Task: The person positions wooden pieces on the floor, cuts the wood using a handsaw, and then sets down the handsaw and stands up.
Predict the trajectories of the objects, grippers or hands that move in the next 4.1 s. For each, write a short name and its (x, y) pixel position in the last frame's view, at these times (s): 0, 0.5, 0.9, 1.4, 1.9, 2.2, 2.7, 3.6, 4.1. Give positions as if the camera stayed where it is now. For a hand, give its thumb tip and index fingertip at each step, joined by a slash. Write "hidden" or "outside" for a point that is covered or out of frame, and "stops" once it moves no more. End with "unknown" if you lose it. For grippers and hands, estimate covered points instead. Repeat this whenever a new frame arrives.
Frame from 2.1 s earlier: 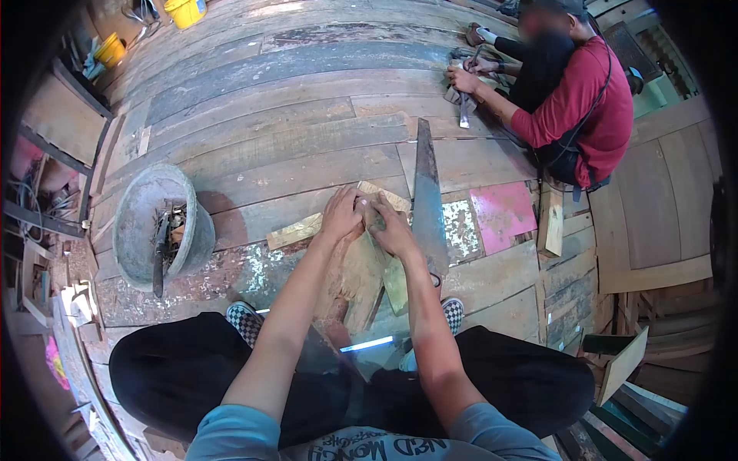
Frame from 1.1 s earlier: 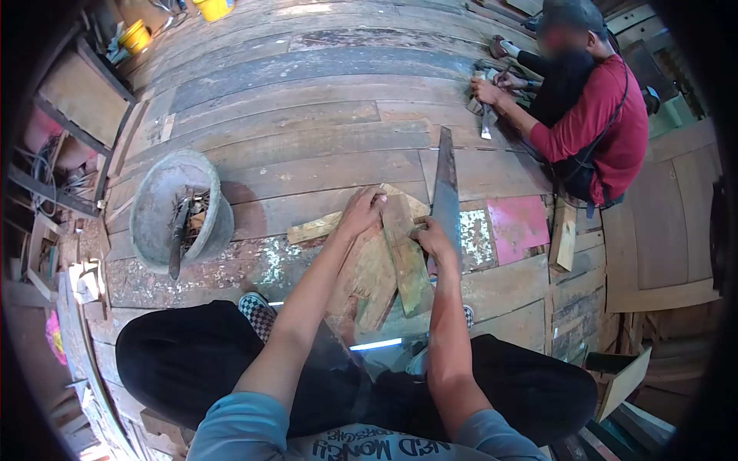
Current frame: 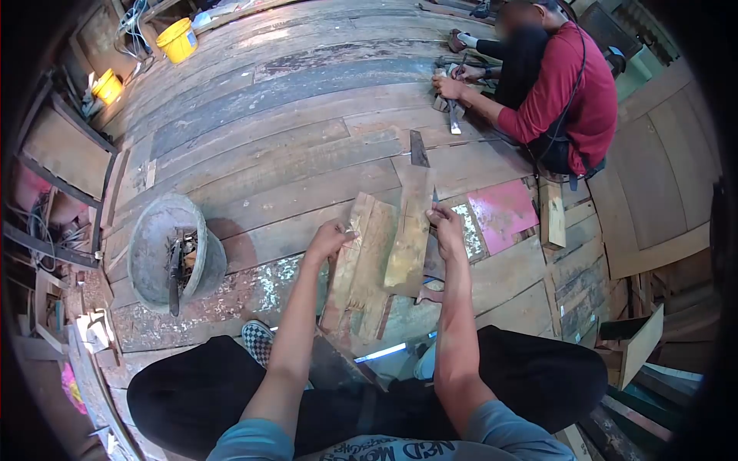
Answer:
handsaw with reddish-brown handle: (424, 184) (424, 184) (424, 184) (420, 211) (403, 207) (381, 201) (416, 192) (382, 184) (347, 207)
wide short plank with yellowish patch: (411, 230) (387, 243) (381, 242) (388, 231) (382, 220) (385, 205) (376, 213) (351, 209) (327, 215)
narrow pale wooden strip: (349, 248) (357, 250) (355, 244) (364, 220) (361, 199) (341, 192) (357, 191) (364, 192) (334, 189)
left hand: (357, 234)/(343, 238) (360, 232)/(347, 226) (371, 233)/(350, 220) (390, 261)/(366, 216) (371, 241)/(380, 204) (377, 221)/(379, 191) (388, 204)/(381, 197) (350, 192)/(340, 187) (361, 192)/(359, 194)
right hand: (427, 212)/(427, 203) (398, 234)/(404, 215) (392, 237)/(401, 221) (426, 274)/(440, 272) (415, 284)/(425, 282) (429, 268)/(426, 273) (458, 272)/(470, 259) (411, 281)/(410, 285) (401, 291)/(401, 293)

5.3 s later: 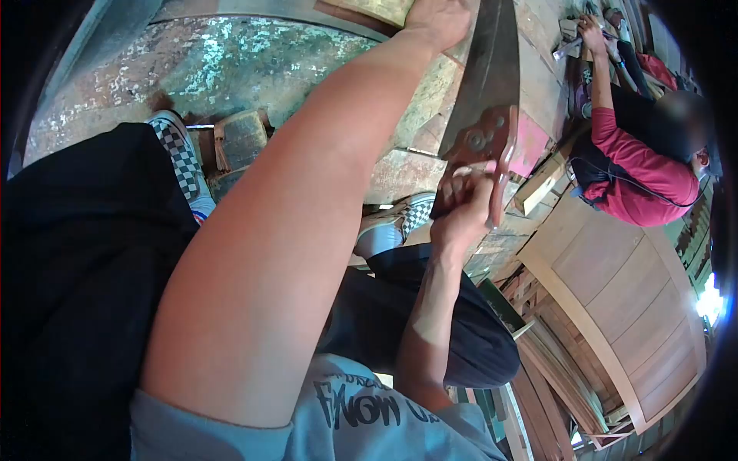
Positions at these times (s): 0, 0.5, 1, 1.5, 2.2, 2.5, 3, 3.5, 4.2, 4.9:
handsaw with reddish-brown handle: (487, 98) (486, 107) (485, 94) (493, 80) (486, 94) (484, 114) (482, 106) (482, 136) (479, 139) (477, 129)
right hand: (475, 172)/(478, 168) (470, 198)/(468, 201) (467, 179)/(469, 176) (479, 154)/(476, 167) (468, 172)/(467, 197) (463, 211)/(461, 210) (450, 196)/(444, 205) (457, 225)/(476, 195) (448, 232)/(462, 206) (439, 227)/(465, 199)

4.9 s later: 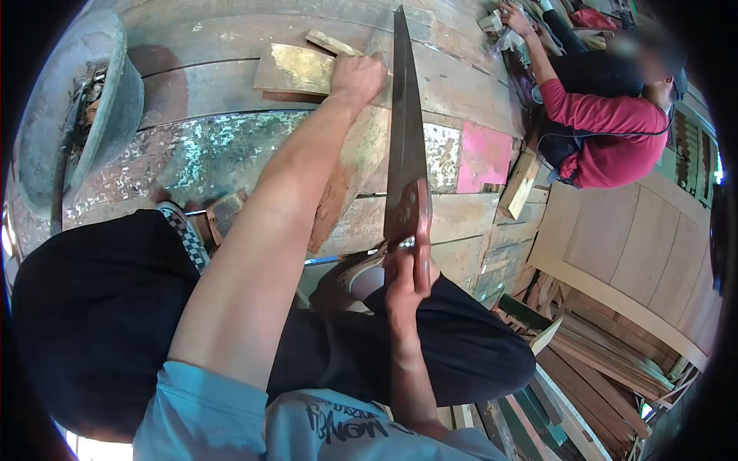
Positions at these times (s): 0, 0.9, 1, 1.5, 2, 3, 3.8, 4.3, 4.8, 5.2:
handsaw with reddish-brown handle: (407, 156) (406, 151) (405, 157) (406, 132) (406, 163) (404, 141) (400, 145) (405, 128) (400, 146) (402, 145)
right hand: (402, 250)/(417, 220) (401, 242)/(410, 214) (397, 250)/(416, 221) (398, 213)/(397, 221) (400, 249)/(412, 220) (400, 223)/(408, 198) (393, 235)/(421, 201) (407, 202)/(400, 216) (398, 232)/(412, 199) (399, 232)/(416, 196)

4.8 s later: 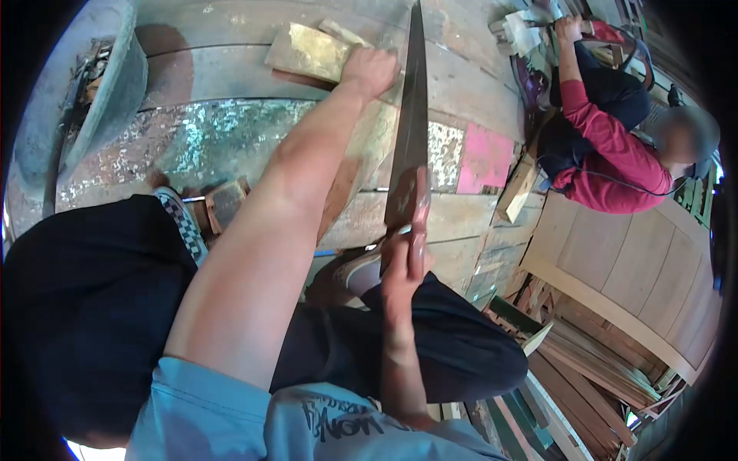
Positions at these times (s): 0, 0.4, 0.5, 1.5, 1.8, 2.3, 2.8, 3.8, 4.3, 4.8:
handsaw with reddish-brown handle: (411, 144) (412, 143) (416, 120) (415, 135) (416, 142) (423, 109) (418, 134) (420, 113) (426, 120) (426, 126)
right hand: (404, 230)/(419, 197) (404, 230)/(423, 195) (408, 205)/(413, 198) (407, 223)/(415, 197) (410, 219)/(401, 233) (417, 185)/(413, 201) (411, 219)/(408, 201) (414, 192)/(409, 180) (418, 204)/(410, 200) (411, 206)/(402, 211)

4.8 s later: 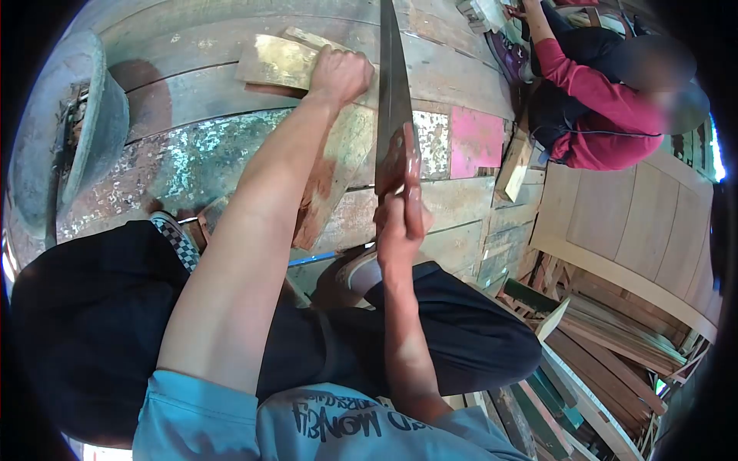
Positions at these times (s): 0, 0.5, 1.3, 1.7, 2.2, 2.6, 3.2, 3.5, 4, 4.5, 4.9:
handsaw with reddish-brown handle: (395, 113) (390, 120) (394, 103) (391, 103) (390, 99) (392, 84) (385, 111) (392, 85) (391, 84) (393, 96) (391, 98)
left hand: (365, 65)/(353, 74) (362, 61)/(356, 53) (363, 69)/(351, 78) (363, 70)/(352, 78) (362, 66)/(352, 74) (362, 64)/(355, 71) stops
right hand: (393, 195)/(386, 202) (387, 203)/(382, 216) (392, 181)/(388, 177) (389, 174)/(402, 144) (385, 155)/(379, 157) (388, 124)/(386, 133) (378, 169)/(378, 156) (387, 126)/(382, 136) (388, 131)/(386, 138) (386, 152)/(381, 158) (388, 154)/(382, 155)

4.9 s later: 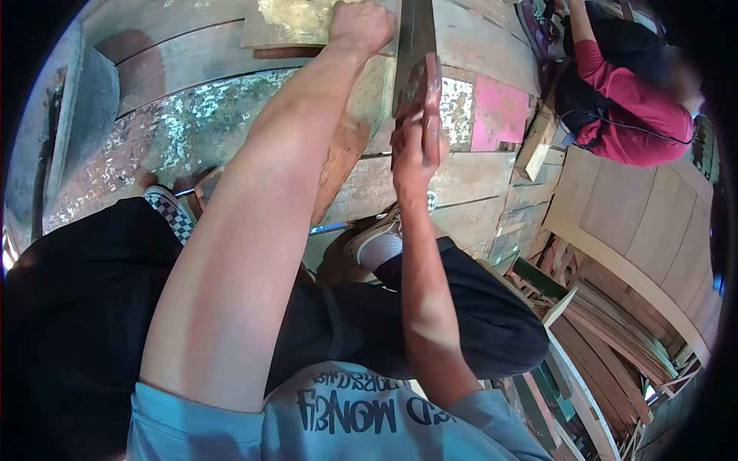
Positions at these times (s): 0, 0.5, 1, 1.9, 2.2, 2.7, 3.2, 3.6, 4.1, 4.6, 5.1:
handsaw with reddish-brown handle: (416, 60) (417, 65) (413, 70) (420, 68) (418, 60) (416, 75) (418, 65) stops
right hand: (410, 122)/(403, 123) (411, 134)/(418, 106) (406, 134)/(403, 139) (417, 132)/(410, 130) (409, 121)/(404, 121) (407, 143)/(402, 143) (410, 134)/(406, 139) (408, 140)/(404, 142) (406, 135)/(401, 132) (407, 131)/(401, 131) (407, 138)/(399, 140)

